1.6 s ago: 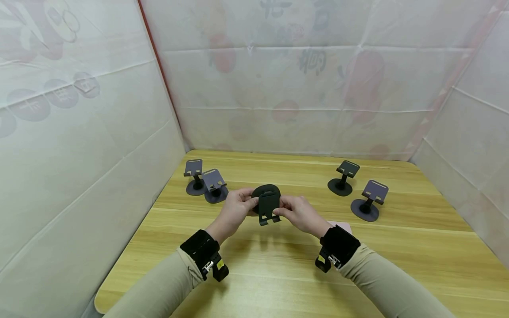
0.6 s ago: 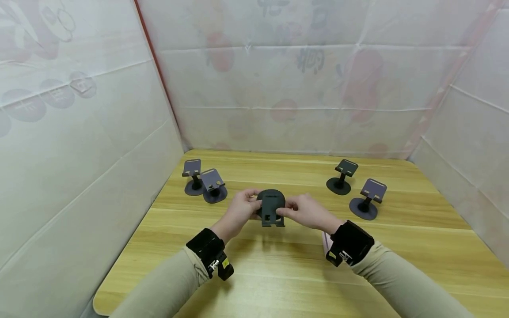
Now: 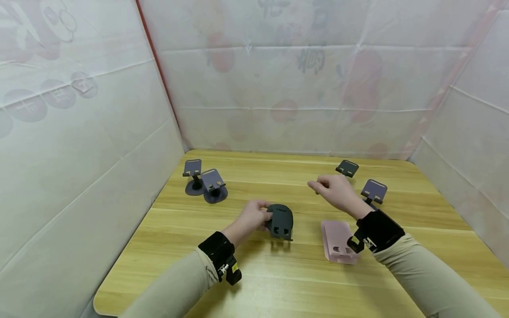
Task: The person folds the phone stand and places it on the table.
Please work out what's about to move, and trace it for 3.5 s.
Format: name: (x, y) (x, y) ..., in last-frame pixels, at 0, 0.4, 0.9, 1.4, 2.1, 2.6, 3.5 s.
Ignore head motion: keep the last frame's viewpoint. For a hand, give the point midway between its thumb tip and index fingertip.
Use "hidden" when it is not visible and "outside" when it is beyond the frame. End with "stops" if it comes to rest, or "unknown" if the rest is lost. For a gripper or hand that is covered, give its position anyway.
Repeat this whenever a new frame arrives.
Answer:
purple folding phone stand: (372, 193) (372, 193) (372, 193) (372, 193) (369, 200) (367, 200) (344, 187)
left hand: (272, 214) (271, 220) (269, 220) (265, 221) (265, 222) (259, 216) (254, 208)
right hand: (313, 190) (341, 183) (361, 179) (379, 177) (383, 188) (377, 191) (350, 180)

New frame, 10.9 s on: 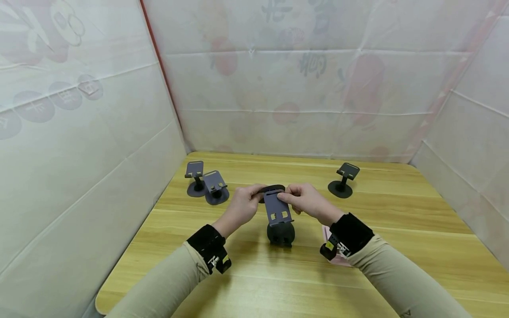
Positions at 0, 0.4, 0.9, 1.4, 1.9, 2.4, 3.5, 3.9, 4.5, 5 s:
right hand: (280, 202) (280, 207) (279, 214) (281, 216) (279, 216) (279, 218) (277, 218) stops

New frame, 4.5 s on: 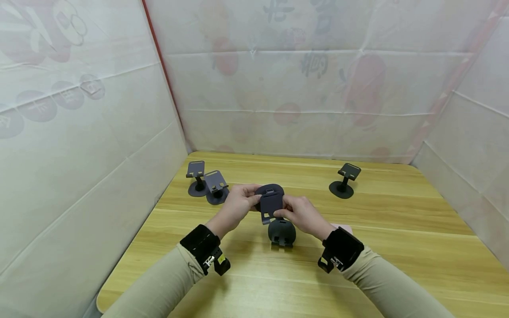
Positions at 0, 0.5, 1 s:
purple folding phone stand: (270, 203) (269, 204) (255, 209)
left hand: (262, 194) (261, 194) (248, 199)
right hand: (276, 217) (276, 219) (284, 209)

